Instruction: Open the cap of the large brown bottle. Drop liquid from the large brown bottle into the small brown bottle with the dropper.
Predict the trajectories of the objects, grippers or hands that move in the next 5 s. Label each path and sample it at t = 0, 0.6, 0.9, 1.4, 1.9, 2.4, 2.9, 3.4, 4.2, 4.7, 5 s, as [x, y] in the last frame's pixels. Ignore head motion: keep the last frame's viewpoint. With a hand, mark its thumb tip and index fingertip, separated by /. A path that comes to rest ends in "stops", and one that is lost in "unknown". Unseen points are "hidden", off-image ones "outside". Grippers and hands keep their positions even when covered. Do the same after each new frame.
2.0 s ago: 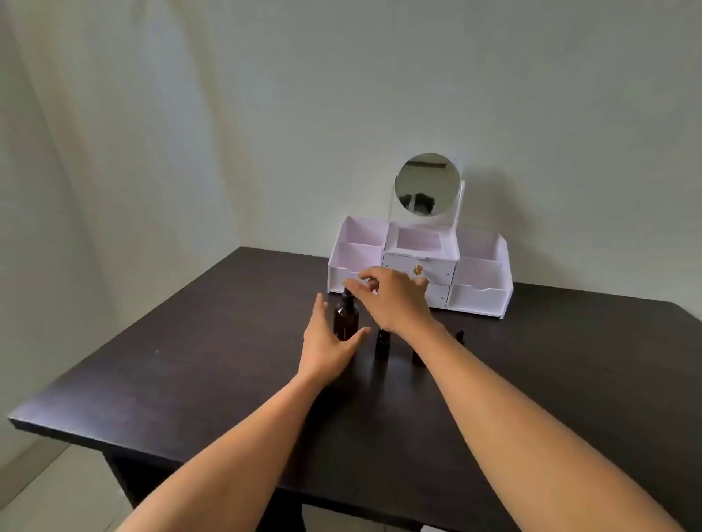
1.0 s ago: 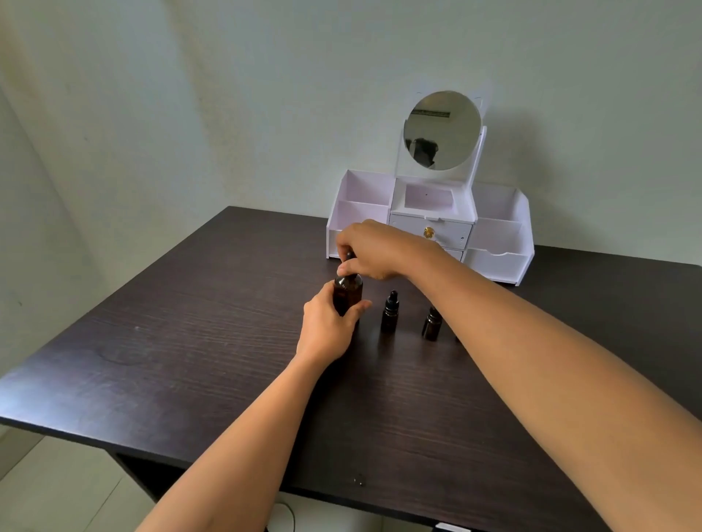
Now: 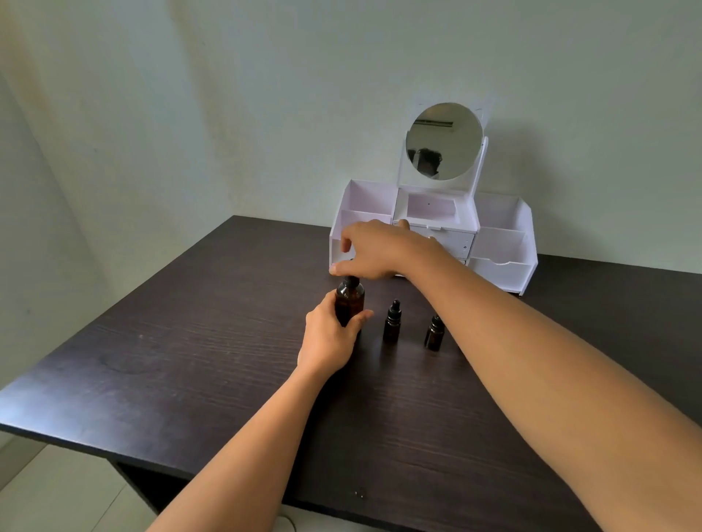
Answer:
small brown bottle: [392, 330] [392, 330] [392, 330] [386, 332] [341, 344] [342, 346] [340, 345] [338, 346] [347, 342] stops
small black dropper cap: [395, 310] [395, 310] [395, 310] [388, 312] [368, 322] [347, 332] [347, 324] [378, 299] [370, 326] stops
left hand: [370, 308]/[350, 289] [371, 308]/[349, 288] [371, 309]/[351, 292] [364, 329]/[315, 283] [363, 337]/[339, 336] [359, 338]/[346, 331] [361, 341]/[345, 328] stops
right hand: [334, 265]/[343, 252] [340, 277]/[335, 243] [345, 268]/[345, 239] [378, 321]/[384, 308] [330, 327]/[354, 316] [348, 319]/[342, 316] [348, 307]/[335, 309] [387, 293]/[385, 295] [355, 254]/[355, 256] [352, 255]/[357, 251] [350, 256]/[354, 252]

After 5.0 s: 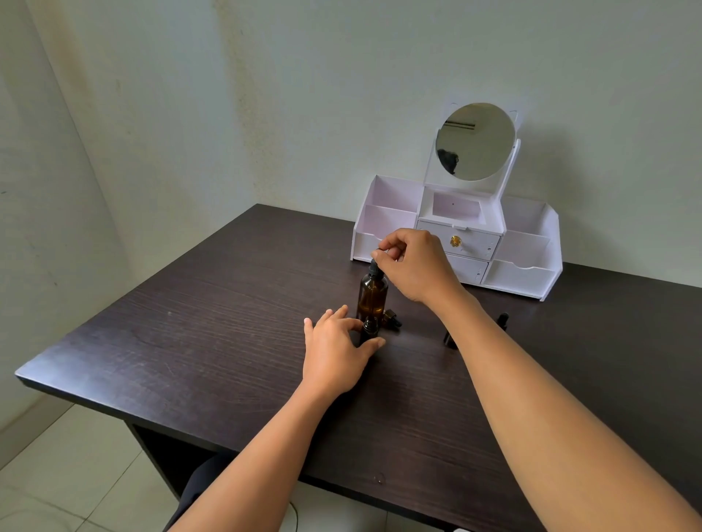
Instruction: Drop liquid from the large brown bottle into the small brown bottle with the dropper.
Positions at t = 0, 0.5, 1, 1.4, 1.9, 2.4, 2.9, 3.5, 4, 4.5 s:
large black dropper cap with glass pipette: [376, 269] [377, 256] [380, 239] [384, 234] [381, 242] [380, 243] [385, 226] [384, 236] [382, 249] [378, 265]
right hand: [376, 249]/[380, 246] [379, 239]/[381, 237] [383, 222]/[384, 221] [385, 217]/[387, 214] [384, 225]/[384, 224] [381, 228]/[382, 224] [387, 210]/[388, 209] [387, 219]/[386, 220] [383, 231]/[383, 235] [376, 244]/[381, 240]

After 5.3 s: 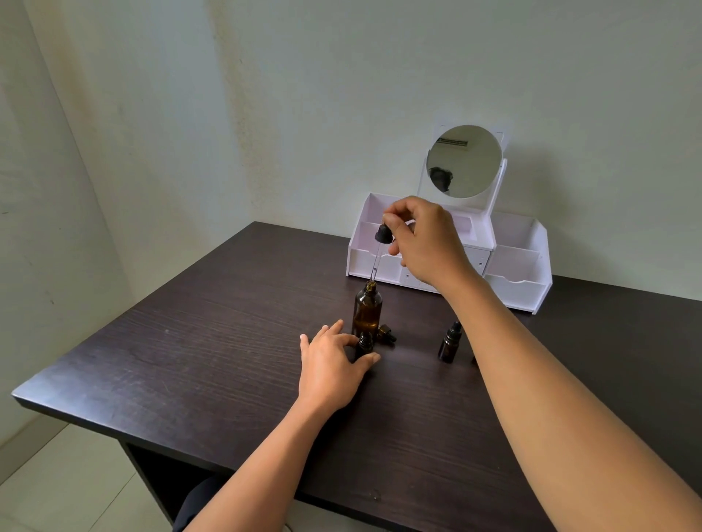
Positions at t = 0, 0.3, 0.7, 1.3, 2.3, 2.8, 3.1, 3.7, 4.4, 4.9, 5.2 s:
large black dropper cap with glass pipette: [385, 234] [398, 224] [390, 253] [379, 278] [374, 282] [375, 283] [377, 284] [389, 235] [374, 260] [373, 265] [372, 270]
right hand: [390, 214]/[386, 218] [407, 203]/[404, 203] [397, 233]/[395, 233] [382, 260]/[380, 257] [375, 269]/[375, 266] [373, 278]/[375, 266] [373, 278]/[378, 269] [385, 232]/[393, 219] [373, 247]/[373, 246] [374, 252]/[373, 251] [373, 255]/[372, 255]

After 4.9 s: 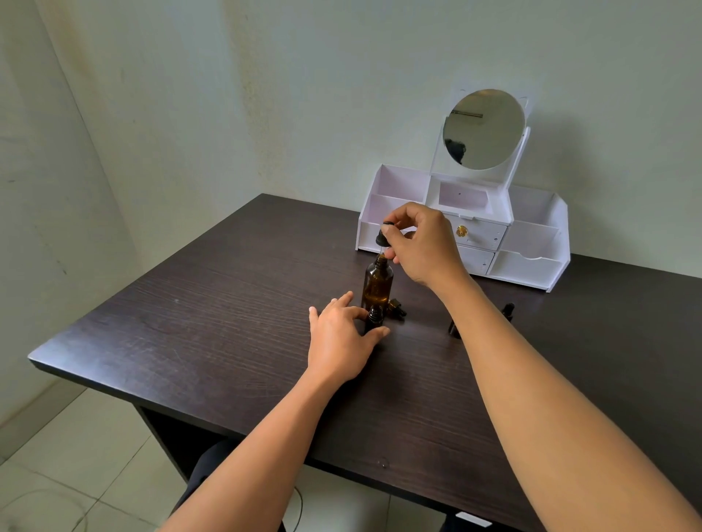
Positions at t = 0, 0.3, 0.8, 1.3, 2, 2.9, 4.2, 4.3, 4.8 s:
large black dropper cap with glass pipette: [385, 237] [384, 242] [383, 251] [396, 207] [399, 233] [389, 249] [408, 212] [409, 203] [391, 230]
right hand: [386, 223]/[385, 222] [386, 227]/[384, 226] [382, 238]/[383, 233] [398, 191]/[400, 187] [402, 215]/[403, 211] [391, 235]/[391, 231] [407, 204]/[417, 194] [408, 197]/[418, 186] [395, 215]/[392, 213]

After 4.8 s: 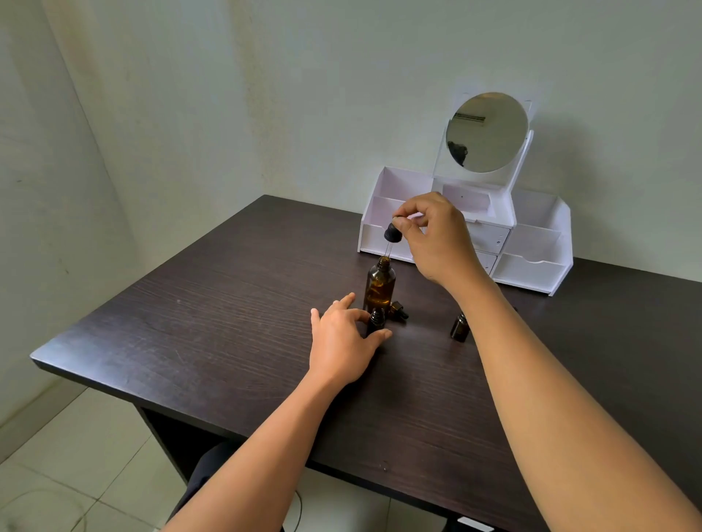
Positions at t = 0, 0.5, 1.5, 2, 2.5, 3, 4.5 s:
large black dropper cap with glass pipette: [394, 233] [387, 247] [384, 261] [384, 262] [383, 262] [406, 207] [397, 260]
right hand: [398, 217]/[395, 216] [387, 233]/[386, 231] [385, 244]/[387, 239] [386, 244]/[385, 245] [384, 245]/[385, 241] [411, 192]/[408, 190] [400, 246]/[402, 239]

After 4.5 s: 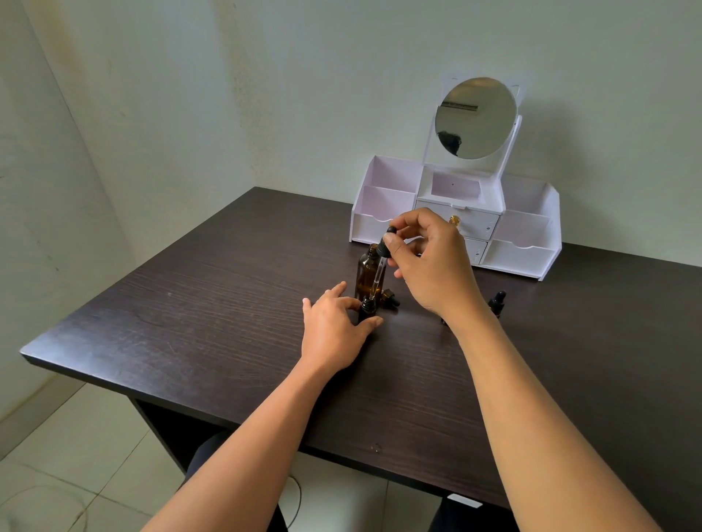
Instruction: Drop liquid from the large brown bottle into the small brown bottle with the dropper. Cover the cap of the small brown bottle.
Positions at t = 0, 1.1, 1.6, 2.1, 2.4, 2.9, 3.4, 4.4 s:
large black dropper cap with glass pipette: [386, 247] [383, 256] [383, 256] [402, 214] [404, 194] [375, 245] stops
small black dropper cap: [388, 299] [388, 299] [388, 299] [388, 299] [388, 299] [388, 299] [390, 295] [378, 275]
right hand: [388, 233]/[390, 225] [377, 250]/[387, 244] [377, 249]/[388, 243] [397, 210]/[411, 198] [399, 190]/[413, 179] [386, 221]/[392, 203] [389, 298]/[391, 283] [377, 269]/[369, 253]

